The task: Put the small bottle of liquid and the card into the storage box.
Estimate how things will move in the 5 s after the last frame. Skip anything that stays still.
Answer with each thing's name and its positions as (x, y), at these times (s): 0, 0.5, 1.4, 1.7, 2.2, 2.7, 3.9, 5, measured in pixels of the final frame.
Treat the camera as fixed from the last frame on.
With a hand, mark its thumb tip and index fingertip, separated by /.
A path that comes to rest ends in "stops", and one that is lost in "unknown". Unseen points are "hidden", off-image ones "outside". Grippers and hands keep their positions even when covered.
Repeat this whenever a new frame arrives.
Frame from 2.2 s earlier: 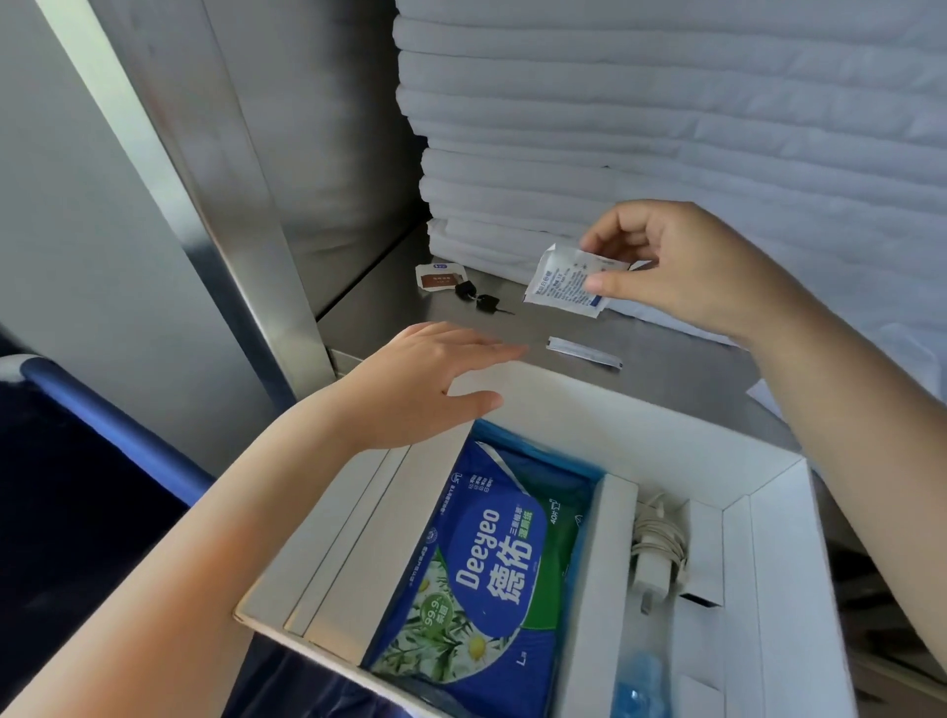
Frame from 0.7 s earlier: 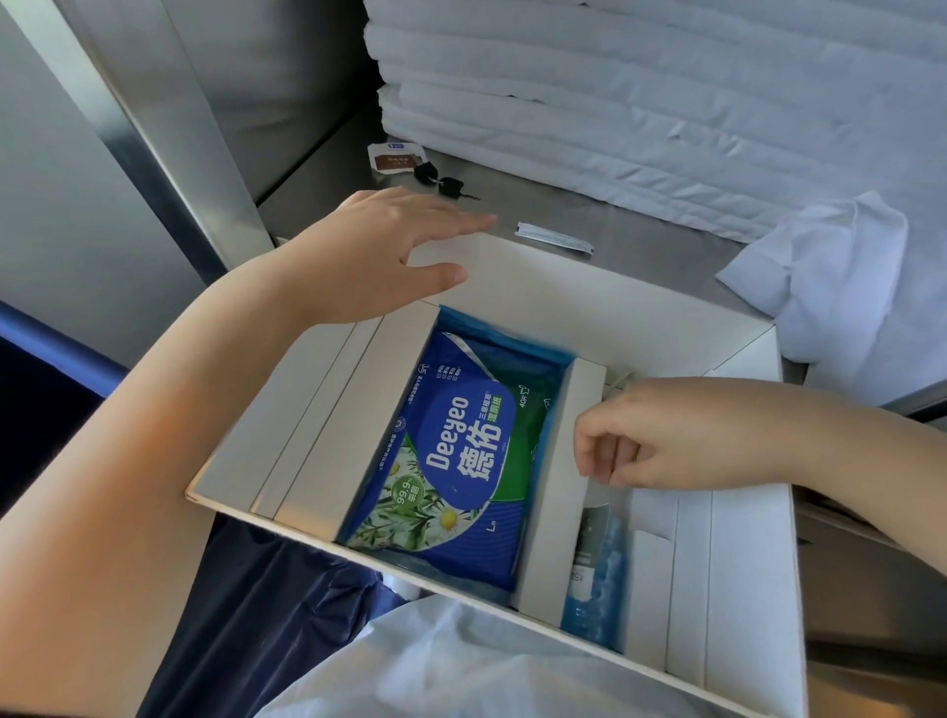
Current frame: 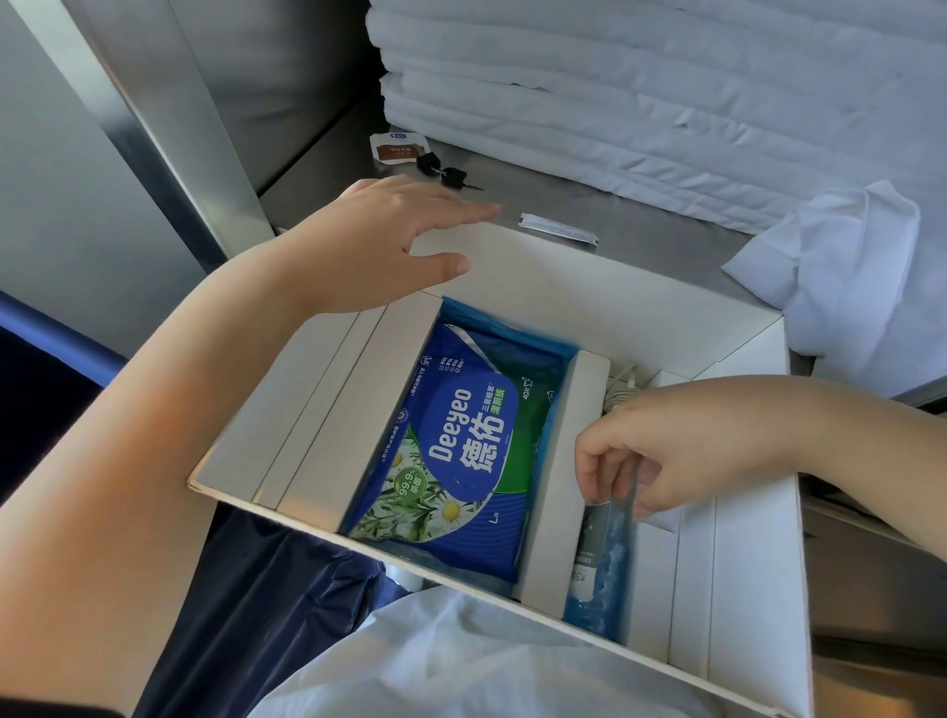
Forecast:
white storage box: (515, 456) (513, 456) (522, 455) (528, 434) (525, 407) (526, 402) (528, 406) (521, 450)
white printed sachet: (589, 554) (583, 573) stops
small white and brown card packet: (400, 148) (400, 148) (400, 148) (400, 148) (394, 143) (439, 180) (437, 178) (571, 291)
right hand: (627, 511)/(583, 507) (638, 534)/(579, 526) (497, 170)/(478, 143) (448, 163)/(420, 126) (407, 186)/(386, 158) (445, 193)/(421, 166) (440, 166)/(420, 165) (584, 289)/(576, 283)

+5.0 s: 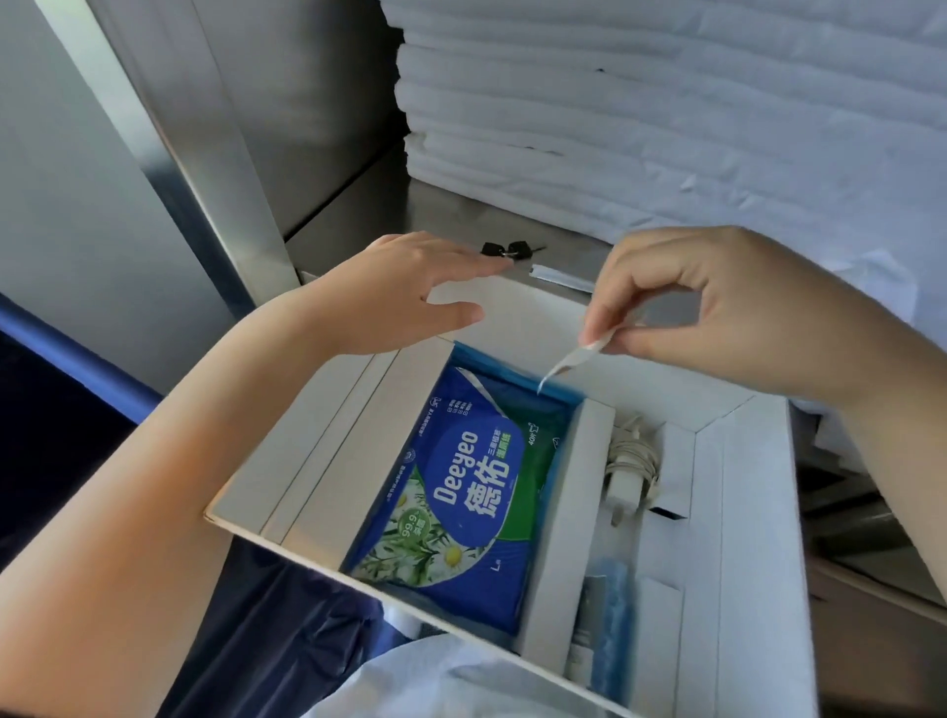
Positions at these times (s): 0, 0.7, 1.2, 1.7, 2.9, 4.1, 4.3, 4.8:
white storage box: (525, 500) (518, 502) (517, 503) (519, 501) (522, 505) (524, 478) stops
small white and brown card packet: (577, 357) (594, 567) (592, 584) (599, 577) (595, 588) (598, 573) stops
right hand: (590, 353)/(582, 350) (591, 566)/(571, 587) (588, 575)/(568, 598) (596, 594)/(586, 549) (577, 591)/(565, 521) (507, 263)/(506, 251) (506, 263)/(507, 257) (514, 238)/(516, 238)

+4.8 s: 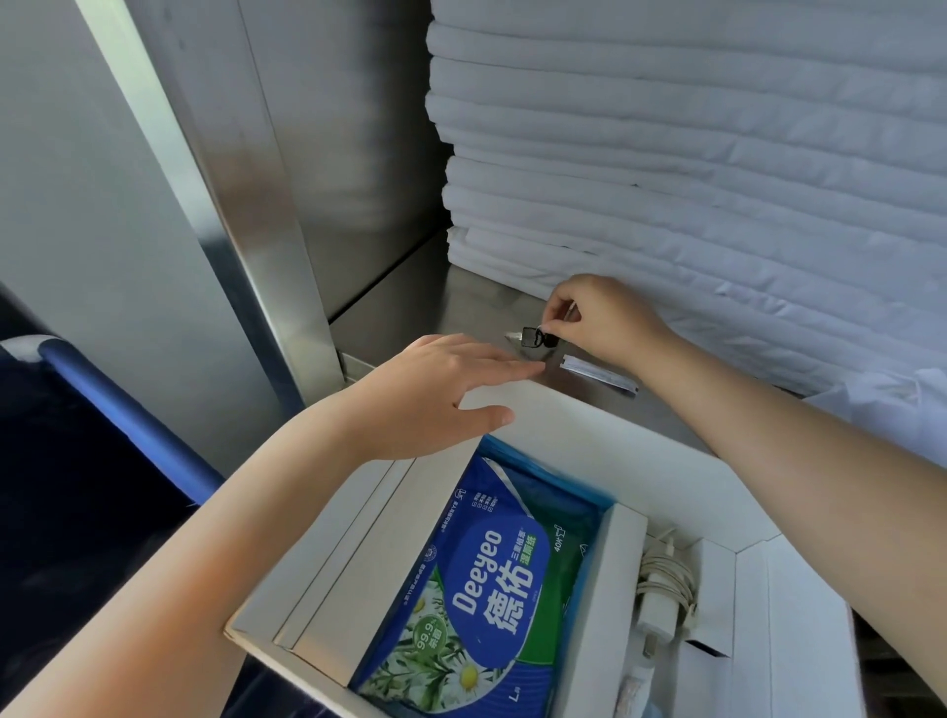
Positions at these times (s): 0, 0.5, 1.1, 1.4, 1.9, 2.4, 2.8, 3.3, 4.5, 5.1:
white storage box: (550, 589) (549, 593) (543, 619) (543, 621) (543, 623) (542, 619) (548, 612) (548, 608) (548, 612) (542, 614)
bunch of black keys: (536, 339) (583, 301) (656, 576) (686, 652) (663, 681) (652, 685) stops
thin white stick packet: (599, 375) (599, 375) (599, 375) (599, 375) (599, 375) (599, 375) (599, 375) (590, 370) (626, 330) (666, 625)
right hand: (546, 328)/(548, 328) (593, 278)/(601, 283) (671, 566)/(672, 555) (698, 643)/(698, 645) (676, 648)/(679, 659) (664, 548)/(654, 542) (612, 368)/(613, 353) (595, 385)/(597, 367) (637, 342)/(635, 328) (678, 626)/(656, 610)

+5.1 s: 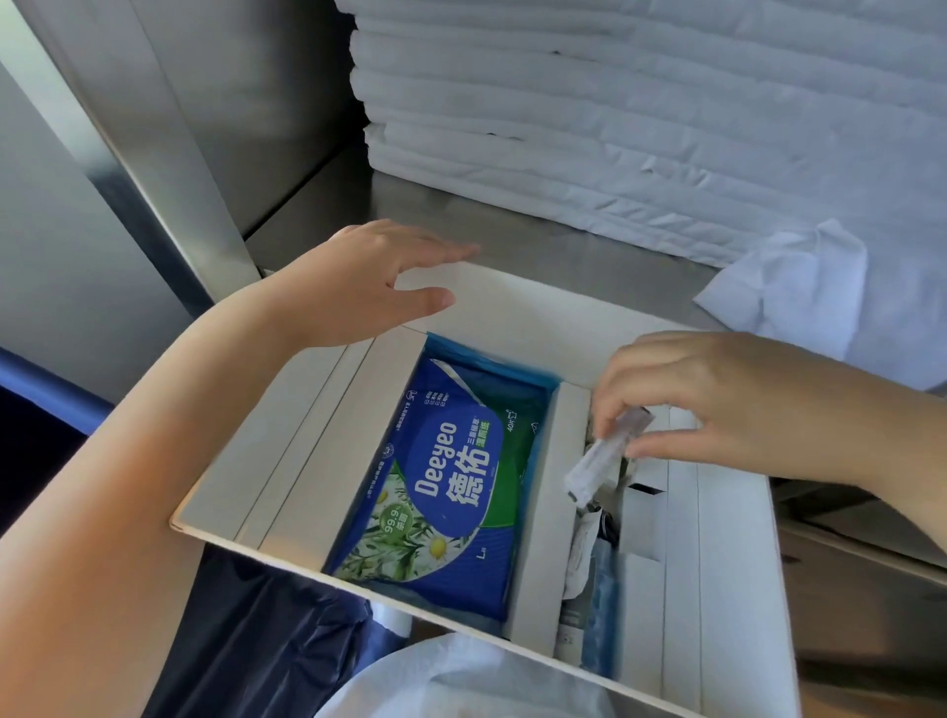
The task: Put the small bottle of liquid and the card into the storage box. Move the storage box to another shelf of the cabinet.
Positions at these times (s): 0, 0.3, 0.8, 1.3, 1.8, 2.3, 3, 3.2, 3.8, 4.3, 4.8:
white storage box: (500, 483) (500, 486) (500, 483) (498, 469) (489, 457) (481, 481) (486, 558) (493, 582) outside hidden hidden
thin white stick packet: (608, 454) (631, 551) (606, 594) (614, 587) (614, 587) (614, 587) hidden hidden hidden hidden hidden
left hand: (450, 286)/(479, 234) (450, 287)/(482, 234) (449, 285)/(478, 234) (447, 287)/(478, 236) (445, 294)/(470, 238) (387, 322)/(398, 241) (324, 530)/(255, 379) (320, 550)/(265, 375) outside/(319, 483) unknown
right hand: (619, 456)/(599, 447) (643, 541)/(617, 523) (611, 559)/(576, 555) (623, 510)/(590, 482) outside/(665, 586) (619, 717)/(688, 550) (632, 708)/(789, 563) outside/(827, 621) outside unknown

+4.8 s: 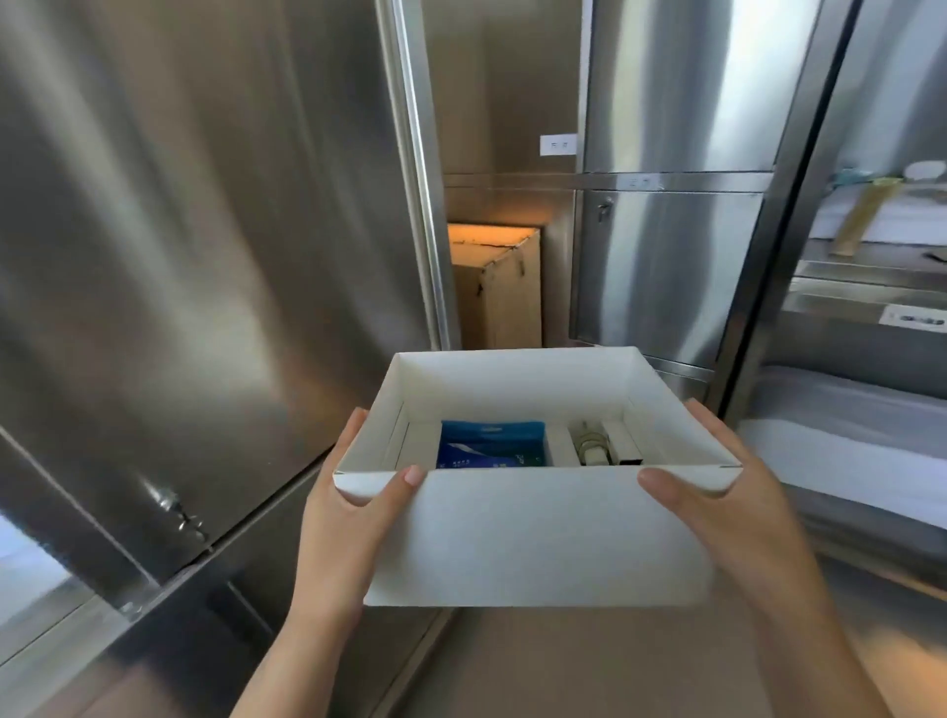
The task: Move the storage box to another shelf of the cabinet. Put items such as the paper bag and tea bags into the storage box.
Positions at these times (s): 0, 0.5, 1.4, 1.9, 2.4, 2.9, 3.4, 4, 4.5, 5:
white storage box: (533, 477) (717, 335) outside outside outside outside outside outside outside outside
left hand: (419, 478)/(363, 404) (638, 327)/(602, 290) (896, 282)/(843, 249) outside/(933, 239) (944, 227)/(907, 202) (922, 234)/(890, 210) (928, 239)/(893, 214) (890, 234)/(877, 218) (908, 223)/(904, 220) (897, 227)/(907, 221)
right hand: (636, 484)/(676, 393) (819, 347)/(863, 297) outside outside outside outside outside outside outside outside

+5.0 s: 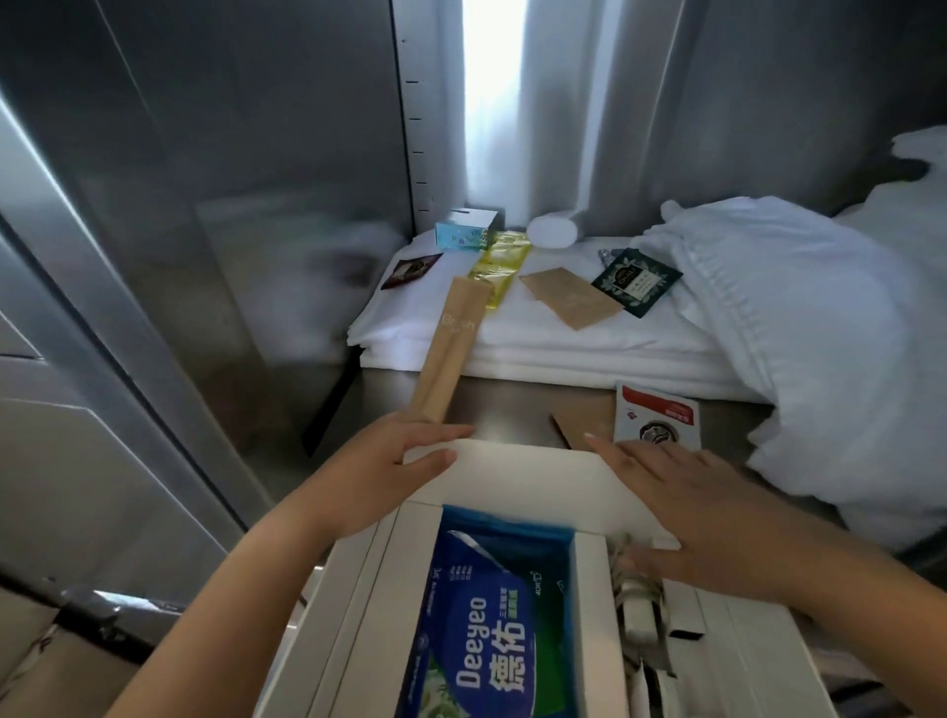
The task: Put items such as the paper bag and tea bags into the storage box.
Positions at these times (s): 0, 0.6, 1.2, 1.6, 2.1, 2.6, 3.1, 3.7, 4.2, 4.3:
white storage box: (540, 607) (537, 583) (526, 572) (525, 583) (539, 603) (549, 637) stops
long brown paper bag: (450, 349) (450, 349) (447, 355) (464, 352) (535, 331) (586, 401) (527, 564) (487, 656) (481, 671) (480, 671)
left hand: (456, 449)/(478, 424) (453, 455)/(472, 426) (447, 452)/(465, 431) (446, 451)/(464, 430) stops
right hand: (608, 555)/(593, 430) (493, 368)/(470, 326) (453, 380)/(415, 344) (460, 382)/(435, 348) (534, 367)/(520, 321) (584, 440)/(567, 380) (535, 602)/(496, 548) (488, 693)/(452, 632) (483, 674)/(449, 634) (487, 675)/(450, 635)

